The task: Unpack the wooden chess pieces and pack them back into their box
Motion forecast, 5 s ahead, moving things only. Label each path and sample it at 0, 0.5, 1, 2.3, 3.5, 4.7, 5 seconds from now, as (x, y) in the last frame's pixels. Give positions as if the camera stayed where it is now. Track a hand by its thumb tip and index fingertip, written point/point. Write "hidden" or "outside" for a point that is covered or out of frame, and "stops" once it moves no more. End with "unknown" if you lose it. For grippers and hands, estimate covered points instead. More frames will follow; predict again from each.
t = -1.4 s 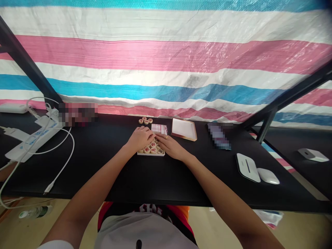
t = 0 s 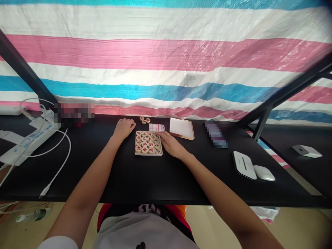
round wooden chess piece: (143, 128) (151, 140) hidden hidden hidden hidden hidden
round wooden chess piece: (144, 122) (144, 122) (144, 122) (144, 122) (144, 122) (129, 131) (133, 128)
left hand: (135, 125)/(134, 126) (156, 140)/(154, 142) (159, 149)/(157, 152) (162, 151)/(160, 152) (146, 122)/(150, 122) (131, 131)/(132, 132) (135, 130)/(134, 130)

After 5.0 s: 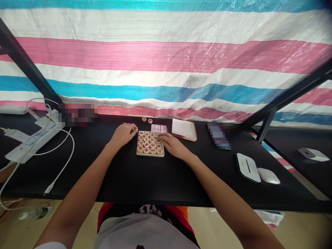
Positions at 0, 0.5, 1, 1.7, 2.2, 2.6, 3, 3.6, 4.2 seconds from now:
round wooden chess piece: (150, 120) (150, 120) (150, 120) (150, 120) (150, 120) (150, 121) (150, 120) (156, 134) (158, 136)
left hand: (137, 130)/(136, 130) (159, 145)/(159, 146) (160, 146)/(157, 148) (144, 134)/(145, 132) (141, 132)/(143, 131) (140, 131)/(142, 130) (157, 146)/(162, 146) (159, 174)/(162, 175) (159, 173)/(162, 174)
right hand: (163, 141)/(155, 139) (163, 141)/(155, 139) (163, 141)/(155, 139) (160, 143)/(156, 144) (159, 140)/(154, 139) (153, 124)/(150, 123) (151, 120)/(148, 120) (156, 137)/(157, 138) (160, 135)/(156, 136)

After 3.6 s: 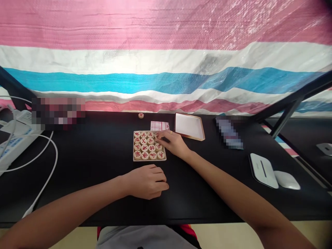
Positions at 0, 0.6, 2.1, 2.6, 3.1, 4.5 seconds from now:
round wooden chess piece: (141, 116) (141, 116) (141, 115) (144, 114) (156, 135) (157, 135)
left hand: (162, 188)/(166, 188) (162, 186)/(165, 187) (139, 117)/(141, 115) (148, 117)/(147, 116) (159, 138)/(158, 137) (144, 167)/(146, 139)
right hand: (157, 140)/(157, 142) (162, 138)/(156, 138) (165, 142)/(162, 142) (166, 145)/(160, 140) (166, 146)/(159, 142) (164, 141)/(162, 135)

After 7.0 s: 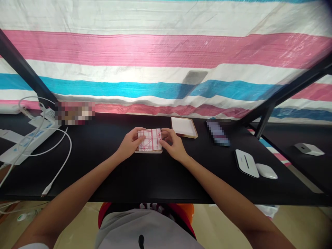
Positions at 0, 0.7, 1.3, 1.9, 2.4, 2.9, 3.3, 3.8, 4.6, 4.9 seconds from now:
yellow printed chess box lid: (184, 127) (184, 127) (184, 127) (172, 120) (167, 119) (155, 127) (152, 130) (149, 139) stops
folded red-and-white chessboard sheet: (149, 140) (150, 138) (148, 142) (148, 141) (149, 142) (148, 146) (148, 146) hidden hidden hidden
left hand: (145, 136)/(146, 131) (144, 139)/(142, 127) (144, 143)/(145, 139) (145, 141)/(147, 138) (145, 142)/(146, 138) (146, 140)/(149, 136) (138, 133)/(138, 125) (137, 139)/(138, 131) (141, 138)/(140, 132) (141, 139)/(139, 132)
right hand: (159, 141)/(160, 131) (156, 142)/(157, 132) (171, 133)/(172, 126) (175, 132)/(168, 128) (179, 130)/(186, 126) (174, 128)/(177, 130) (160, 140)/(161, 127) (159, 145)/(157, 131) (158, 142)/(160, 146) (158, 142)/(160, 146)

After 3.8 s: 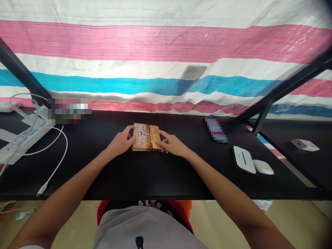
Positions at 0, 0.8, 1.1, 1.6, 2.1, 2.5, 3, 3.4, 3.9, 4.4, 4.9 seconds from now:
yellow printed chess box lid: (147, 137) (147, 135) (146, 136) (146, 136) (151, 133) (150, 130) (150, 127) stops
left hand: (135, 137)/(135, 128) (138, 136)/(137, 130) (139, 136)/(137, 129) (136, 135)/(137, 124) (140, 133)/(141, 135) (141, 127)/(142, 129) (139, 126)/(141, 126) (139, 126)/(141, 127) (141, 129)/(141, 127) stops
right hand: (156, 143)/(155, 129) (156, 140)/(158, 144) (156, 140)/(158, 143) (161, 132)/(158, 133) (159, 133)/(156, 137) (156, 132)/(154, 135) (156, 129)/(154, 133) (155, 132)/(156, 135) (156, 132)/(155, 133) (155, 132)/(154, 133) (155, 132)/(156, 131)

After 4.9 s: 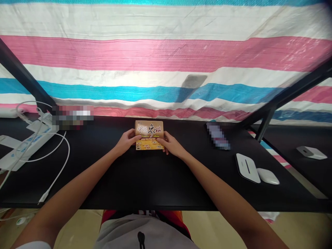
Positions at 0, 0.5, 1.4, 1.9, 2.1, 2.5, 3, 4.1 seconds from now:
yellow printed chess box lid: (149, 135) (149, 135) (147, 134) (168, 132) (163, 132) (157, 133) (148, 134) (154, 139)
left hand: (142, 136)/(141, 133) (142, 136)/(141, 134) (145, 137)/(139, 132) (153, 150)/(160, 143) (141, 137)/(141, 129) (142, 136)/(141, 137) (141, 137)/(137, 134) (147, 142)/(142, 130)
right hand: (157, 139)/(158, 137) (156, 139)/(157, 137) (156, 139)/(157, 133) (157, 139)/(157, 136) (160, 136)/(158, 134) (160, 136)/(157, 133) (156, 139)/(159, 132) (160, 136)/(160, 130)

